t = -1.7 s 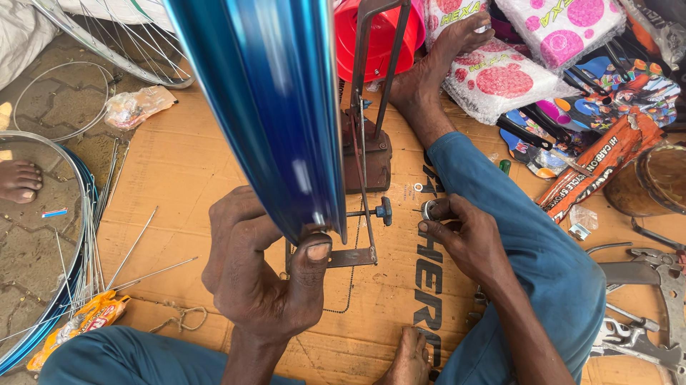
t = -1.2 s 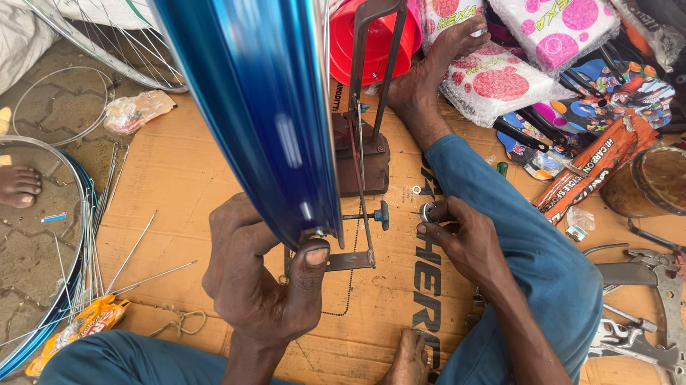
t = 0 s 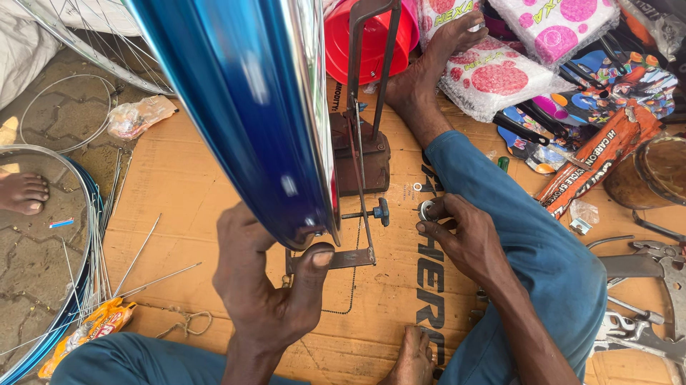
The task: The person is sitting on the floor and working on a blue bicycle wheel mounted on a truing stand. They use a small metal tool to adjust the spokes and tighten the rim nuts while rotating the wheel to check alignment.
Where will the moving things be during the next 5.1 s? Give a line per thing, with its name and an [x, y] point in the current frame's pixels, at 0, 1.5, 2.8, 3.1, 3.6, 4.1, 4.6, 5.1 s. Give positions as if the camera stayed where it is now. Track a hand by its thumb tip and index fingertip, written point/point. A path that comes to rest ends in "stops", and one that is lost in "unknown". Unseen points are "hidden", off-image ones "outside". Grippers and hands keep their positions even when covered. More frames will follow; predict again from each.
blue bicycle wheel: [257, 115] [221, 121] [252, 83] [261, 17] outside outside outside outside
small round metal spoke wrench: [427, 210] [427, 212] [371, 173] [353, 153] [296, 89] outside outside outside
left hand: [327, 240]/[301, 223] [320, 245]/[322, 234] [319, 248]/[319, 235] [305, 220]/[280, 185] [246, 162]/[70, 21] outside outside/[306, 12] [238, 203]/[246, 132]
right hand: [419, 227]/[432, 219] [420, 227]/[429, 220] [378, 204]/[388, 150] [297, 136]/[296, 53] outside outside [239, 10]/outside [199, 18]/outside

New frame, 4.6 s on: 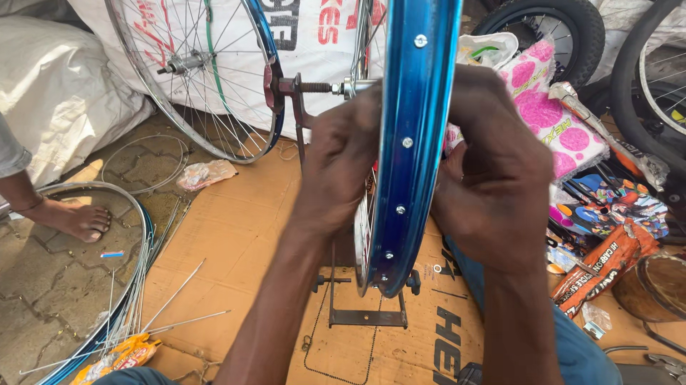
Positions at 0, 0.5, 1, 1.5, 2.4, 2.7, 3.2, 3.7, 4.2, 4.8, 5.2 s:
blue bicycle wheel: [409, 134] [416, 134] [411, 131] [404, 125] [407, 122] [410, 121] [404, 122] [408, 142] [420, 146] [417, 168] [368, 179]
small round metal spoke wrench: [378, 94] [379, 92] [379, 90] hidden hidden hidden hidden hidden hidden hidden [455, 249]
left hand: [371, 113]/[417, 137] [374, 231]/[372, 193] [394, 229]/[385, 197] [394, 189]/[361, 125] [397, 162]/[366, 106] [398, 158]/[368, 107] [393, 163]/[367, 106] [409, 66]/[403, 31] outside/[414, 51] [403, 63]/[392, 61] [309, 230]/[332, 203]
right hand: [405, 140]/[408, 102] [381, 139]/[411, 94] [406, 115]/[424, 107] [409, 131]/[418, 115] [385, 162]/[410, 126] [392, 137]/[414, 138] [414, 152]/[418, 121] [401, 192]/[402, 164] [414, 176]/[420, 171] [415, 170]/[438, 163] [449, 264]/[461, 259]

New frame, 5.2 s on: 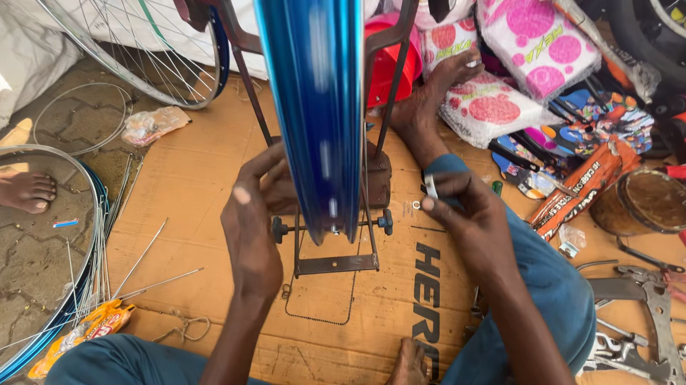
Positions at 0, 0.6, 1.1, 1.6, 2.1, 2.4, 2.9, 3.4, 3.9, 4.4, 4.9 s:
blue bicycle wheel: [316, 112] [314, 121] [315, 124] [316, 125] [319, 127] [319, 127] [320, 128] [311, 127] [316, 125] [309, 125] [289, 126]
small round metal spoke wrench: [431, 186] [426, 217] [424, 218] [422, 218] [421, 220] stops
left hand: [241, 187]/[279, 147] [328, 229]/[304, 194] [349, 220]/[318, 213] [348, 218]/[323, 215] [348, 219]/[325, 215] [349, 221]/[326, 216] [347, 224]/[328, 216] [344, 221]/[333, 223] [347, 239]/[321, 214] [336, 234]/[330, 224] [334, 240]/[325, 233]
right hand: [424, 202]/[437, 196] [420, 223]/[425, 223] [418, 224]/[423, 225] [417, 225]/[423, 225] [416, 226]/[421, 227] [416, 226]/[421, 227] [415, 227]/[420, 227] [414, 228]/[420, 228] stops

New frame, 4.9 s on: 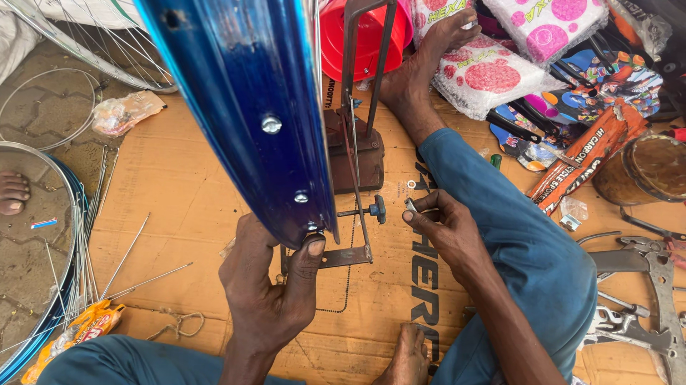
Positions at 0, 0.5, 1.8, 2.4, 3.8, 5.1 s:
blue bicycle wheel: [257, 112] [252, 113] outside outside [276, 15] [291, 59]
small round metal spoke wrench: [411, 205] [412, 205] [252, 20] hidden hidden hidden
left hand: [316, 237]/[306, 230] [331, 244]/[316, 217] [261, 66]/outside [169, 65]/outside [288, 167]/[212, 70] [167, 9]/[304, 18]
right hand: [404, 216]/[413, 212] [406, 213]/[415, 211] [319, 35]/[312, 15] [259, 7]/outside [286, 76]/[279, 35] [261, 73]/[312, 66]

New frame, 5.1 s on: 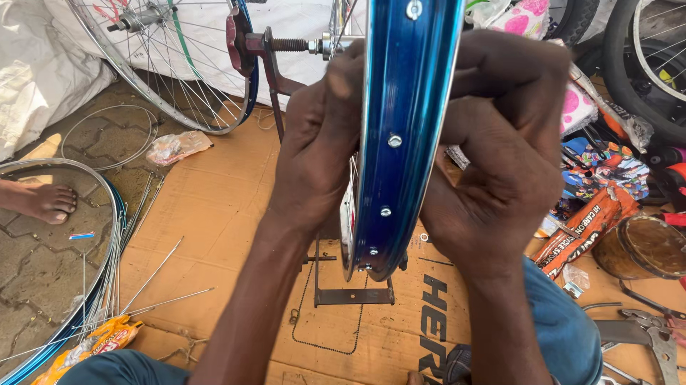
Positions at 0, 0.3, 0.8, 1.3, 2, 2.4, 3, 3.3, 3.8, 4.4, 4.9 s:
blue bicycle wheel: [397, 123] [401, 122] [383, 140] [354, 150] [349, 155] [348, 156] [348, 156] [349, 156] [356, 156] [353, 157] [350, 158]
small round metal spoke wrench: hidden hidden [450, 175] [424, 250] [422, 250] [422, 250] [423, 251] [422, 252] [422, 249] [402, 285] [402, 284]
left hand: [338, 90]/[400, 99] [346, 103]/[358, 77] [341, 235]/[361, 212] [313, 245]/[331, 208] [348, 264]/[341, 227] [362, 275]/[349, 245] [364, 277]/[353, 250] [368, 278]/[354, 253] [335, 277]/[325, 222] [329, 193]/[334, 180] [318, 244]/[334, 251]
right hand: [379, 129]/[410, 128] [392, 117]/[421, 124] [437, 193]/[449, 189] [415, 263]/[422, 263] [409, 267]/[423, 262] [410, 266]/[422, 262] [409, 268]/[420, 264] [409, 270]/[420, 263] [409, 267]/[419, 262] [382, 303]/[405, 296] [386, 299]/[407, 294]

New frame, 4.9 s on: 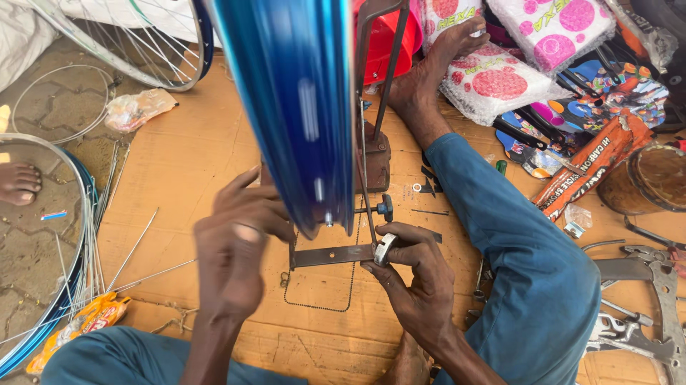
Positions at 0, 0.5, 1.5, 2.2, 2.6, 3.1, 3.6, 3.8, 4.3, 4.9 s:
blue bicycle wheel: [296, 107] [297, 108] [292, 109] [290, 110] [301, 112] [294, 112] [293, 113] [295, 113] [273, 112] [256, 107]
small round metal spoke wrench: [384, 248] [383, 247] [382, 247] [383, 246] [385, 248] [385, 247] [384, 248] [385, 248] [383, 248] [416, 217]
left hand: [257, 224]/[292, 224] [334, 250]/[310, 219] [334, 240]/[313, 225] [247, 220]/[295, 189] [267, 216]/[290, 183] [335, 239]/[316, 226] [336, 226]/[322, 219] [314, 254]/[287, 207] [327, 231]/[318, 217] [324, 230]/[321, 213]
right hand: [367, 265]/[389, 259] [364, 267]/[384, 257] [364, 269]/[384, 259] [366, 266]/[386, 258] [365, 268]/[386, 257] [366, 269]/[386, 258] [367, 269]/[386, 259] [366, 267]/[388, 258] [365, 268]/[385, 259] [397, 240]/[420, 219]

